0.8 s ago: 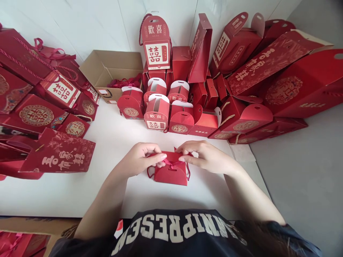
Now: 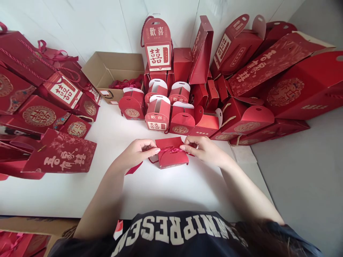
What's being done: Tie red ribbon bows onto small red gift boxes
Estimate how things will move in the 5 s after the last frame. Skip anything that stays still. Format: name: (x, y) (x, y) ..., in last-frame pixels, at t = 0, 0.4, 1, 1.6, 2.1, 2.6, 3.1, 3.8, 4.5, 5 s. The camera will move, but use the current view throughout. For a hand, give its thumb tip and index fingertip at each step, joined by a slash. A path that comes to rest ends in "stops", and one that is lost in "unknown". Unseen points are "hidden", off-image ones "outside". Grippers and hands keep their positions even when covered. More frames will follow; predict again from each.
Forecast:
red satin ribbon: (171, 150) (171, 151) (171, 150) (168, 153) (169, 151) (168, 149) (164, 151) (166, 147) (167, 148) (171, 150)
left hand: (161, 149)/(155, 156) (163, 151)/(153, 156) (162, 150)/(153, 158) (160, 157)/(161, 163) (169, 145)/(167, 151) (157, 146)/(154, 153) (154, 156)/(157, 156) (156, 140)/(155, 148) (157, 148)/(158, 139) (163, 148)/(163, 151)

